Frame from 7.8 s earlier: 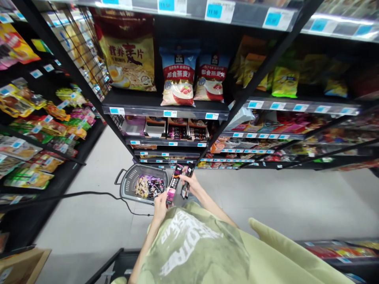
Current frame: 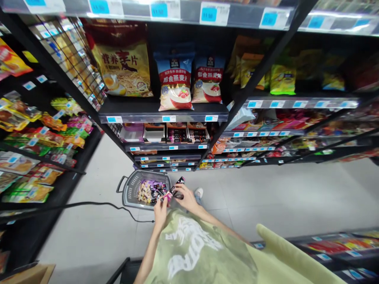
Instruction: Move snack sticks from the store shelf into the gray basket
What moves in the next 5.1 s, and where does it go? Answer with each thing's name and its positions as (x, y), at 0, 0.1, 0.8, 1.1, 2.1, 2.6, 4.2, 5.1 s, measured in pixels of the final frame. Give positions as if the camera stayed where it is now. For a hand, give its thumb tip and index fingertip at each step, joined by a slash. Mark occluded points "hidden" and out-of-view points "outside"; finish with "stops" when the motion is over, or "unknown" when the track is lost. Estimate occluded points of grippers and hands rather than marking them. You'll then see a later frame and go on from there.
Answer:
small bunch of black and pink snack sticks: (178, 188) (180, 188) (178, 137) stops
purple and black snack stick: hidden hidden hidden hidden (158, 164) (134, 194) (179, 141) hidden
left hand: (167, 197)/(169, 197) (167, 197)/(170, 198) (160, 191)/(161, 193) (165, 185)/(166, 186) (139, 193)/(143, 191) (134, 202)/(137, 200) unknown
right hand: (175, 198)/(173, 191) (177, 199)/(170, 193) (182, 143)/(180, 140) (177, 135)/(176, 133) (151, 164)/(158, 167) (124, 181)/(130, 184) (180, 141)/(180, 143) (162, 195)/(163, 191)

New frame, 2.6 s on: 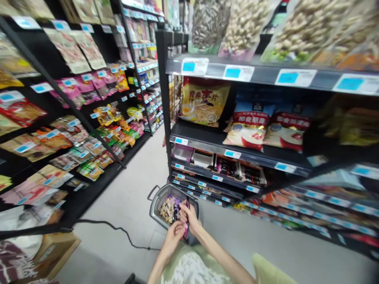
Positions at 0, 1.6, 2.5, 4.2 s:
purple and black snack stick: (186, 219) (229, 172) hidden hidden
right hand: (182, 202)/(184, 206) (230, 172)/(229, 174) (191, 221)/(192, 216) (187, 225)/(188, 224)

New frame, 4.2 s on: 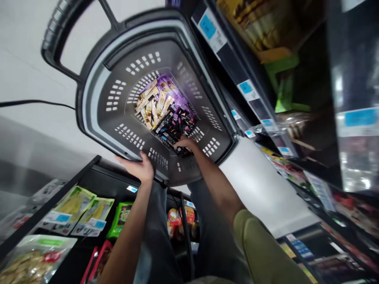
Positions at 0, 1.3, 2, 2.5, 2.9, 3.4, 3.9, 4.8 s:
gray shopping basket: (159, 103) (160, 150) stops

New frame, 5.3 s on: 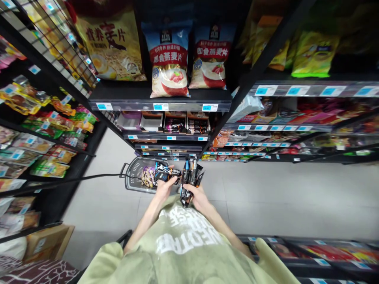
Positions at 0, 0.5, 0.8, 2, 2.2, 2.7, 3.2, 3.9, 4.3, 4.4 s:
bunch of black snack sticks: (191, 181) (191, 185) (201, 186) (196, 188) (199, 187) (200, 185) (192, 184) (202, 187) (195, 188) (193, 188)
bunch of blue and black snack sticks: (166, 172) (163, 173) (166, 182) (177, 178) (173, 175) (165, 172) (170, 173) (166, 178) (173, 174) (173, 171)
left hand: (177, 178)/(173, 168) (165, 172)/(163, 164) (165, 175)/(167, 170) (184, 169)/(179, 172) (177, 165)/(171, 169) (163, 162)/(158, 161) (167, 166)/(170, 165) (172, 169)/(170, 167) (182, 167)/(180, 163) (183, 167)/(180, 162)
right hand: (184, 185)/(186, 179) (184, 191)/(186, 187) (197, 191)/(194, 185) (193, 191)/(190, 188) (193, 189)/(192, 183) (192, 183)/(197, 178) (185, 183)/(187, 180) (203, 188)/(197, 181) (195, 190)/(189, 187) (191, 191)/(186, 188)

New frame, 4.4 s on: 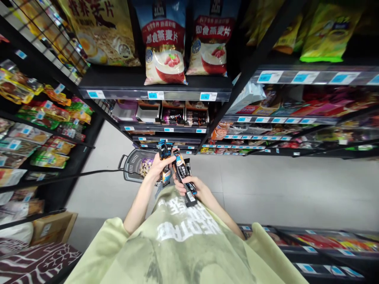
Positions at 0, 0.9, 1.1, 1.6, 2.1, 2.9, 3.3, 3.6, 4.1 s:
bunch of black snack sticks: (186, 179) (219, 166) (214, 160) (203, 157) (176, 156) (174, 174) (173, 177) (177, 172) (177, 169)
bunch of blue and black snack sticks: (165, 162) (153, 175) (152, 176) (162, 174) (160, 172) (156, 169) (155, 168) (159, 162) (158, 159)
left hand: (176, 158)/(173, 153) (159, 165)/(161, 166) (158, 164)/(161, 165) (169, 170)/(171, 164) unknown
right hand: (184, 182)/(179, 180) (203, 161)/(208, 159) (197, 161)/(202, 160) (189, 164)/(194, 162) (169, 162)/(176, 162) (166, 184)/(163, 173) (163, 184)/(163, 179) (167, 178)/(168, 173) (166, 173)/(168, 171)

